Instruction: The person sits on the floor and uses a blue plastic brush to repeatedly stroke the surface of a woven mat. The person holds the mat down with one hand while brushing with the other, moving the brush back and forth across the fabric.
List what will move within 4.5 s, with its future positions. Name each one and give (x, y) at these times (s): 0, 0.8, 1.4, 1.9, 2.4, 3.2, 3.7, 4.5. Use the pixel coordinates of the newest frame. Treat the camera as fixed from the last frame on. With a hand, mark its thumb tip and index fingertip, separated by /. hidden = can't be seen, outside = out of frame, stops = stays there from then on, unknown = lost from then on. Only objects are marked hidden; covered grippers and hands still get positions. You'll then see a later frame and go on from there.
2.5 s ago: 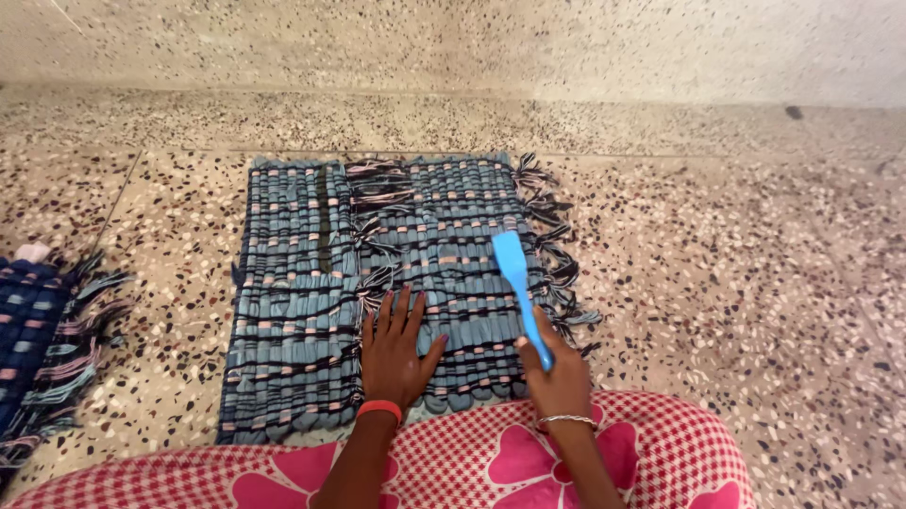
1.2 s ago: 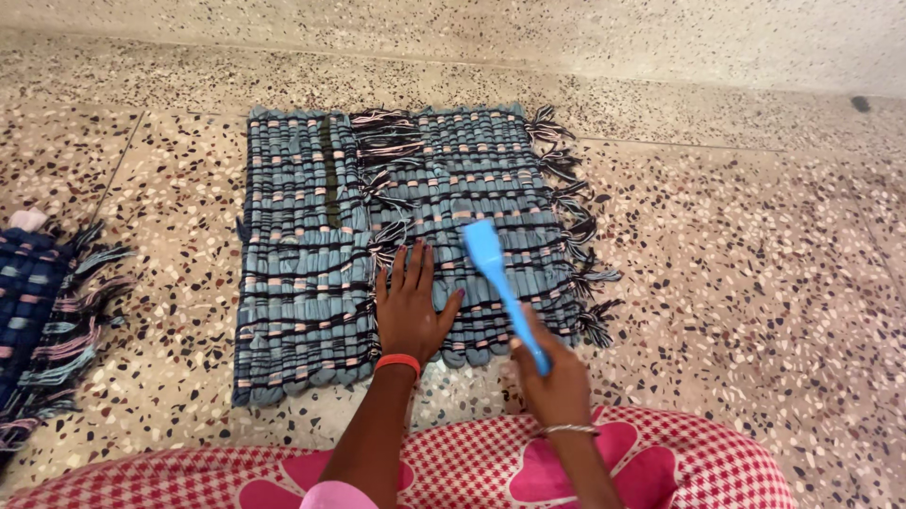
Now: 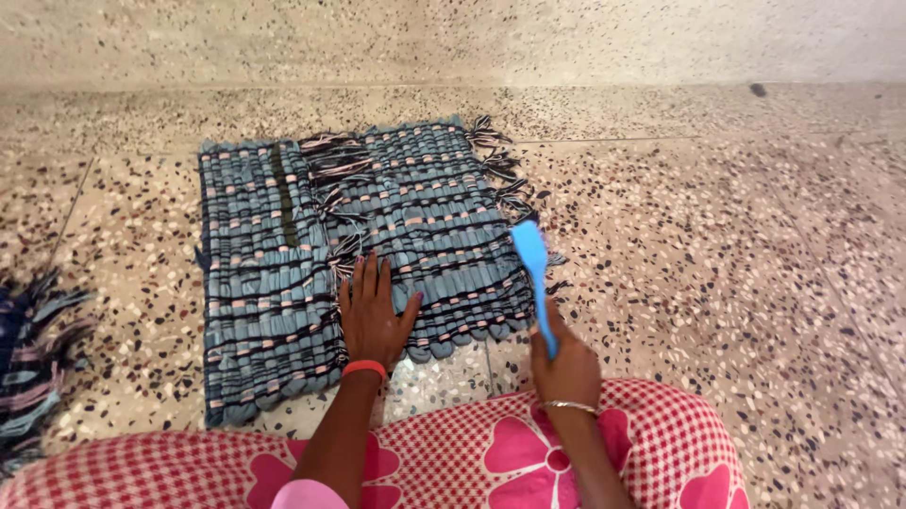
blue plastic brush: (538, 281) (440, 322) (446, 324) (476, 310) (454, 312) (481, 313) (521, 319) (509, 313)
left hand: (417, 293)/(383, 261) (405, 315)/(380, 278) (400, 303)/(377, 266) (397, 289)/(375, 254) (400, 288)/(376, 253) (398, 300)/(377, 264) (398, 302)/(376, 266) (373, 317)/(346, 285)
right hand: (534, 329)/(550, 298) (467, 382)/(471, 345) (467, 380)/(475, 345) (481, 359)/(497, 325) (473, 358)/(484, 328) (493, 370)/(498, 341) (521, 368)/(532, 341) (528, 354)/(532, 328)

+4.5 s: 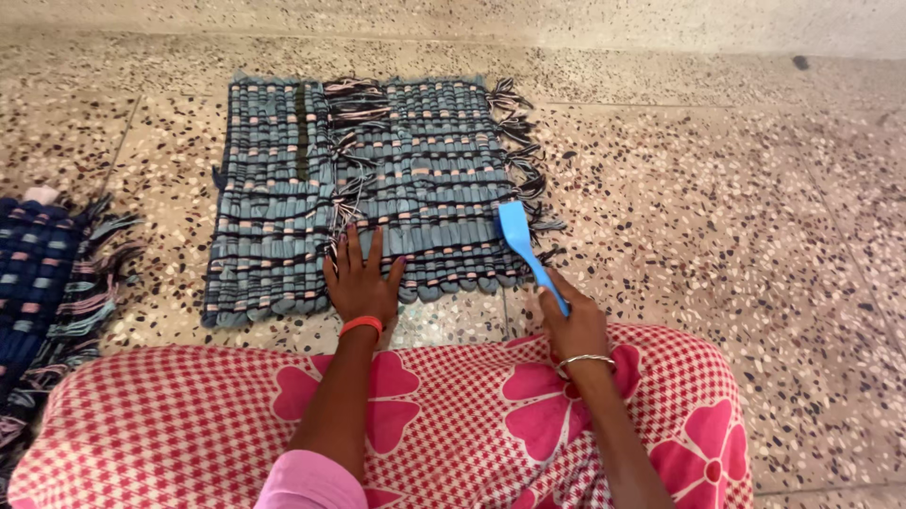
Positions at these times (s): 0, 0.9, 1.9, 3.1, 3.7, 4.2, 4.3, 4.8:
blue plastic brush: (529, 256) (550, 232) (569, 230) (537, 214) (555, 185) (528, 193) (548, 189) (551, 178)
left hand: (401, 259)/(377, 228) (477, 244)/(448, 207) (472, 272)/(448, 236) (470, 278)/(445, 253) (475, 264)/(451, 224) stops
right hand: (546, 294)/(551, 271) (562, 264)/(565, 241) (566, 266)/(576, 242) (547, 241)/(556, 223) (554, 227)/(566, 208) (537, 228)/(544, 204) (548, 219)/(559, 198) (551, 203)/(563, 186)

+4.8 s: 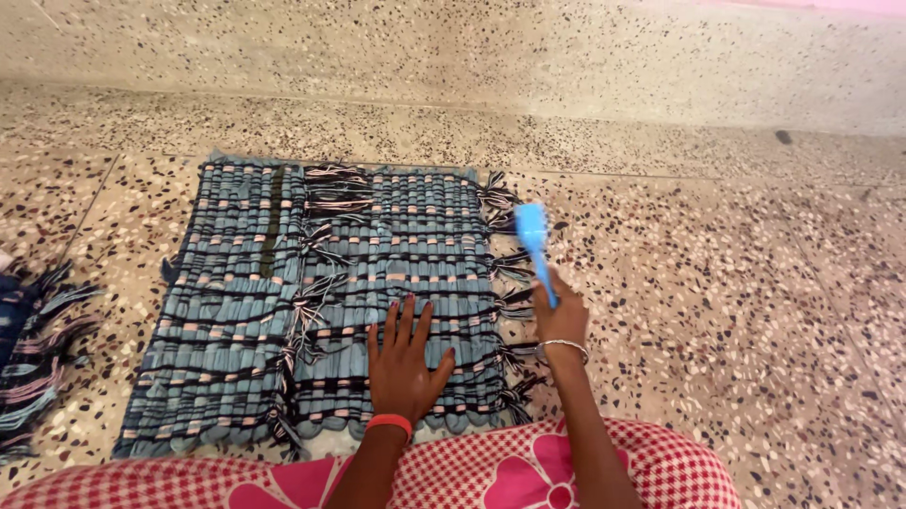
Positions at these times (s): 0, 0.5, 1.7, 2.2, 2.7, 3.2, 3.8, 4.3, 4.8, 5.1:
blue plastic brush: (538, 254) (558, 239) (534, 294) (563, 263) (561, 216) (535, 230) (490, 280) (480, 325) (472, 321) (444, 335)
left hand: (448, 349)/(426, 304) (448, 349)/(425, 305) (448, 350)/(425, 307) (449, 349)/(427, 306) (448, 346)/(426, 302) (448, 340)/(422, 298) (443, 336)/(420, 299) (378, 366)/(332, 339) (433, 374)/(370, 317) (433, 374)/(373, 316)
right hand: (537, 282)/(550, 263) (548, 274)/(564, 253) (544, 332)/(551, 305) (558, 294)/(575, 280) (537, 250)/(551, 224) (537, 274)/(547, 247) (500, 325)/(506, 289) (489, 372)/(495, 338) (490, 372)/(495, 337) (469, 391)/(476, 354)

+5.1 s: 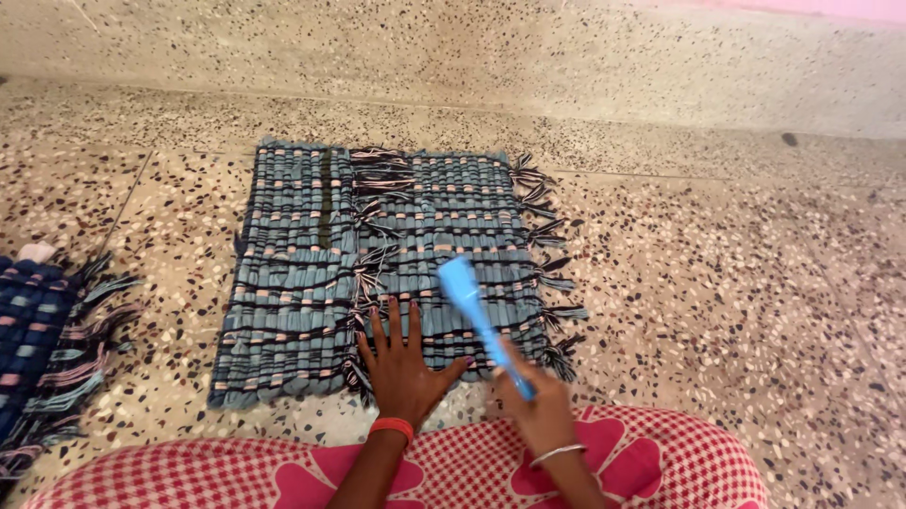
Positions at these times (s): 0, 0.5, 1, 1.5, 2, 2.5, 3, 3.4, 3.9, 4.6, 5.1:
blue plastic brush: (480, 321) (507, 320) (498, 312) (467, 330) (496, 321) (512, 326) (513, 325) (502, 331) (510, 318) (539, 311) (551, 311)
left hand: (469, 359)/(408, 304) (457, 345)/(399, 301) (468, 362)/(394, 294) (468, 336)/(387, 280) (462, 344)/(389, 277) (461, 345)/(389, 278) (458, 343)/(392, 280) (459, 379)/(401, 319) (460, 347)/(402, 321) (453, 341)/(431, 303) (460, 363)/(435, 326)
right hand: (507, 374)/(511, 339) (528, 369)/(534, 338) (518, 360)/(526, 330) (495, 374)/(504, 338) (511, 368)/(519, 344) (521, 377)/(533, 344) (519, 378)/(531, 347) (513, 374)/(521, 348) (522, 360)/(530, 332) (541, 353)/(553, 328) (548, 354)/(562, 324)

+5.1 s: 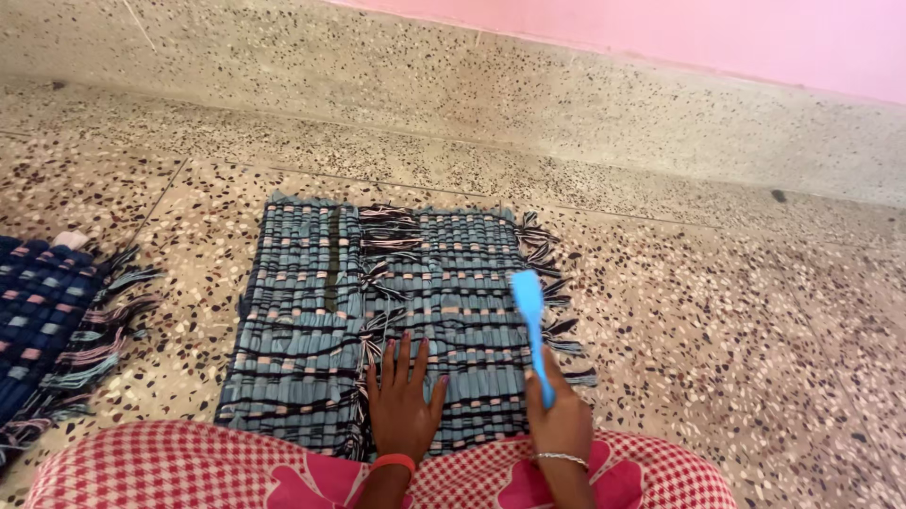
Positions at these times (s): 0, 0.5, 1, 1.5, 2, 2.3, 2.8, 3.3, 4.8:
blue plastic brush: (534, 334) (532, 314) (502, 287) (475, 291) (464, 280) (523, 276) (489, 298) (491, 299) (505, 290)
left hand: (444, 377)/(423, 340) (443, 378)/(421, 339) (440, 377)/(419, 341) (441, 371)/(413, 350) (430, 302)/(411, 312) (432, 300)/(414, 328) (442, 348)/(414, 332) (448, 368)/(415, 325) (448, 347)/(415, 309)
right hand: (527, 375)/(543, 347) (527, 357)/(540, 330) (505, 324)/(515, 300) (491, 327)/(499, 301) (483, 319)/(491, 295) (519, 312)/(532, 289) (494, 335)/(504, 312) (496, 337)/(505, 311) (512, 328)/(523, 307)

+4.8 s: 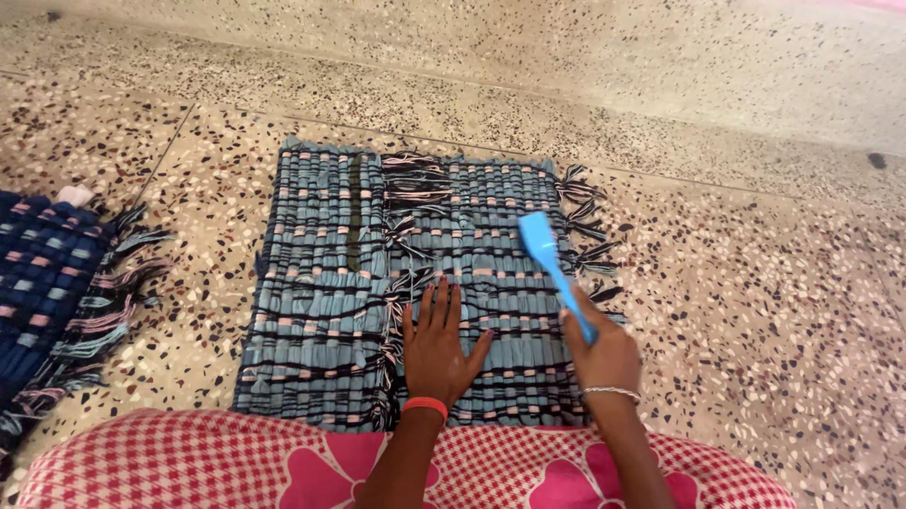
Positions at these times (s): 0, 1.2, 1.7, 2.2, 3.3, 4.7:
blue plastic brush: (556, 274) (573, 320) (556, 328) (562, 331) (521, 324) (583, 318)
left hand: (489, 332)/(454, 288) (476, 359)/(448, 312) (484, 367)/(453, 313) (486, 341)/(452, 288) (483, 363)/(454, 312) (492, 364)/(451, 301)
right hand: (563, 318)/(575, 294) (573, 367)/(586, 339) (559, 375)/(574, 346) (563, 381)/(576, 351) (539, 376)/(548, 347) (593, 362)/(607, 336)

